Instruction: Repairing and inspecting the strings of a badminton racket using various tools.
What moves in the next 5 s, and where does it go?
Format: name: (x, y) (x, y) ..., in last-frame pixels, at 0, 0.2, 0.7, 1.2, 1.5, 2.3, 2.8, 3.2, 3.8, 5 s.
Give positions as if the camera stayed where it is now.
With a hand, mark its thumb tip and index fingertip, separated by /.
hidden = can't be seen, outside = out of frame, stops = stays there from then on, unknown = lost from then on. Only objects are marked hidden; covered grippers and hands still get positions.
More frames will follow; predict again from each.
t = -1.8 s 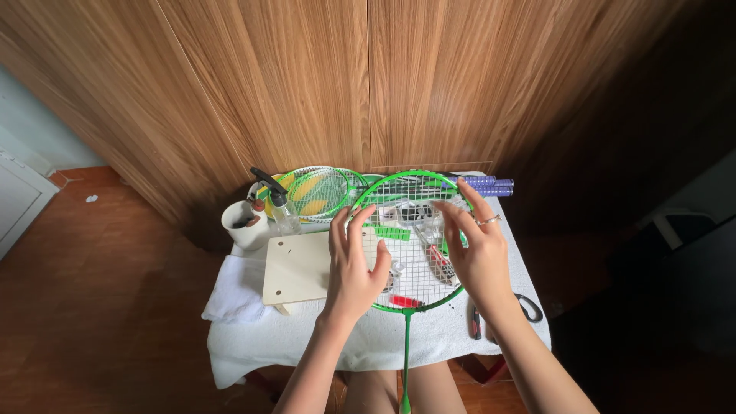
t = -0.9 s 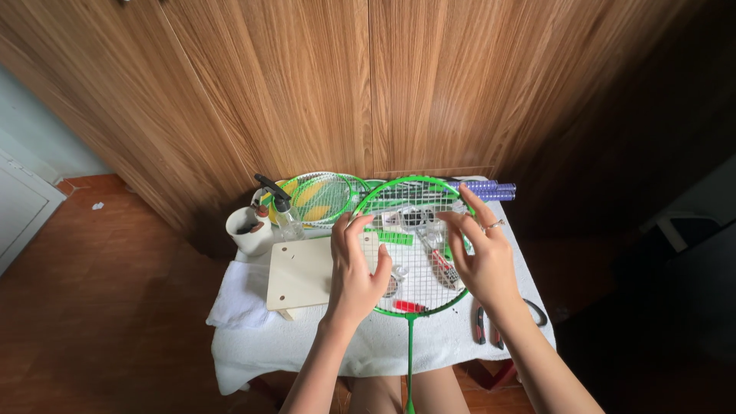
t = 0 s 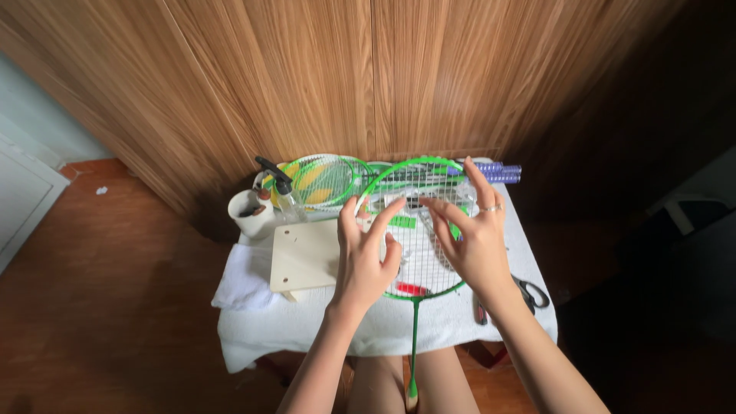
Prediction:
left hand: (390, 240)/(400, 203) (392, 239)/(401, 200) (392, 239)/(400, 203) (392, 242)/(407, 205) (389, 240)/(401, 201) (381, 236)/(374, 205) (383, 237)/(369, 206) (382, 238)/(368, 206) (375, 235)/(362, 206) (396, 245)/(401, 207)
right hand: (437, 215)/(425, 200) (435, 213)/(425, 199) (447, 217)/(439, 202) (435, 218)/(431, 201) (440, 216)/(432, 202) (461, 214)/(454, 201) (468, 208)/(464, 198) (473, 203)/(467, 194) (463, 217)/(457, 211) (430, 225)/(421, 210)

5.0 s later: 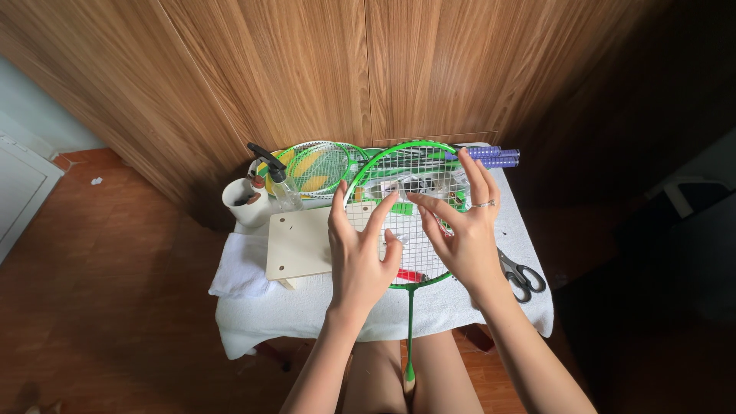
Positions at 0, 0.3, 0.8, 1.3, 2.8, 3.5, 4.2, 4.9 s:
left hand: (389, 234)/(393, 195) (392, 232)/(394, 192) (392, 232)/(397, 196) (394, 233)/(398, 197) (377, 234)/(372, 208) (382, 240)/(385, 199) (395, 241)/(398, 196) (397, 238)/(407, 197)
right hand: (424, 213)/(415, 198) (423, 209)/(414, 194) (435, 208)/(427, 188) (442, 209)/(435, 198) (435, 218)/(424, 204) (427, 214)/(420, 200) (431, 215)/(426, 200) (439, 214)/(433, 198)

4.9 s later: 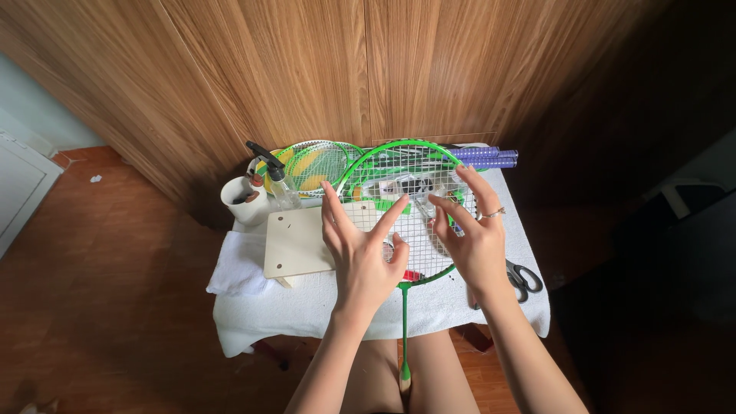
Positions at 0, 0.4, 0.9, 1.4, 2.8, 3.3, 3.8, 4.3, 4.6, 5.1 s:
left hand: (395, 237)/(405, 197) (396, 236)/(405, 197) (396, 236)/(405, 199) (398, 238)/(408, 199) (381, 237)/(387, 205) (391, 241)/(399, 204) (390, 242)/(396, 200) (384, 239)/(392, 201) (384, 240)/(391, 202) (381, 240)/(377, 201)
right hand: (437, 214)/(431, 198) (444, 209)/(440, 196) (446, 208)/(442, 196) (450, 209)/(442, 193) (429, 219)/(422, 204) (433, 216)/(427, 203) (441, 215)/(435, 202) (452, 212)/(447, 203) (452, 210)/(447, 197) (449, 210)/(443, 194)

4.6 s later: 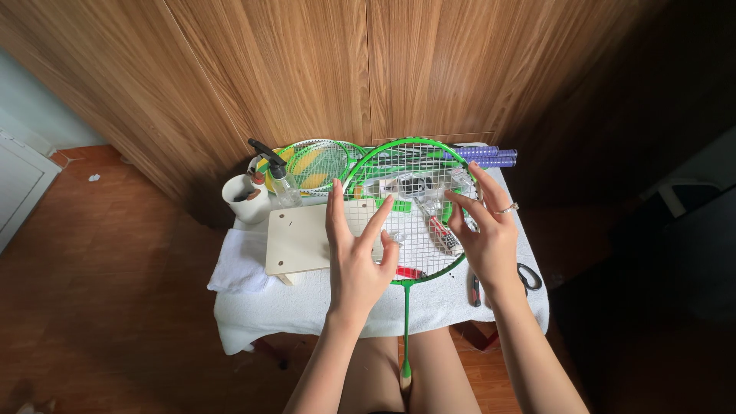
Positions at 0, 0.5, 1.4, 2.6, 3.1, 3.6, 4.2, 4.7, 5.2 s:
green and white badminton racket: (409, 219) (410, 219) (413, 216) (413, 199) stops
left hand: (385, 237)/(392, 199) (382, 237)/(378, 198) (378, 234)/(381, 208) (388, 218)/(397, 187) (385, 218)/(396, 186) (374, 221)/(374, 190) (380, 221)/(377, 191) (398, 224)/(411, 191) (359, 222)/(316, 196)
right hand: (452, 208)/(447, 195) (449, 208)/(443, 191) (429, 225)/(420, 211) (422, 202)/(415, 190) (423, 204)/(415, 190) (435, 204)/(428, 190) (447, 199)/(440, 189) (446, 204)/(440, 191) (478, 184)/(470, 172)

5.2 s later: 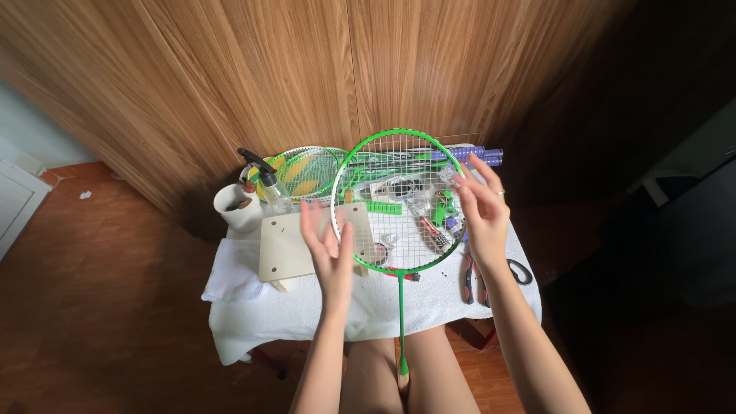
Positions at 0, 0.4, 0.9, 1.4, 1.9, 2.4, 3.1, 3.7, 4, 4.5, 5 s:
green and white badminton racket: (400, 209) (393, 207) (396, 186) (391, 201) (387, 200) (392, 195) (401, 198) (399, 190) (393, 193) stops
left hand: (346, 229)/(305, 205) (405, 288)/(420, 290) (410, 283)/(417, 291) (407, 293)/(413, 301) (406, 290)/(411, 299) (406, 284)/(413, 288) (415, 290)/(421, 291) (410, 284)/(417, 291) (324, 236)/(307, 211) (313, 181)/(335, 187) (307, 181)/(329, 184)
right hand: (461, 188)/(453, 177) (458, 180)/(452, 170) (451, 179)/(440, 165) (443, 188)/(431, 172) (440, 189)/(427, 174) (445, 188)/(433, 169) (443, 189)/(430, 175) (470, 174)/(469, 148) (469, 175)/(460, 150) stops

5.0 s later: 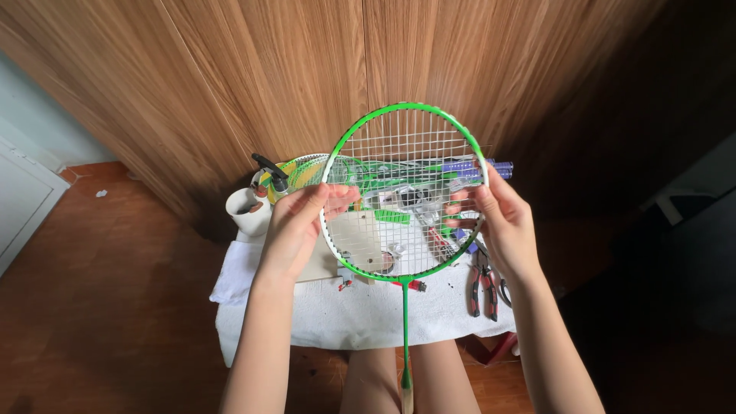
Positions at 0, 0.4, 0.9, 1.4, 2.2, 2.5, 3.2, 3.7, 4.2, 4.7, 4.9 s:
left hand: (321, 188)/(342, 192) (319, 173)/(368, 168) (315, 175)/(367, 175) (331, 162)/(383, 168) (331, 166)/(383, 173) (329, 169)/(382, 174) (329, 170)/(381, 175) (331, 168)/(387, 177) (331, 170)/(387, 177) (332, 172)/(382, 182) (330, 173)/(379, 182)
right hand: (483, 188)/(473, 160) (486, 175)/(475, 163) (483, 178)/(470, 166) (494, 159)/(440, 148) (494, 163)/(449, 145) (491, 166)/(463, 142) (485, 175)/(484, 138) (494, 164)/(436, 152) (496, 164)/(438, 150) (494, 167)/(447, 149) (492, 168)/(447, 149)

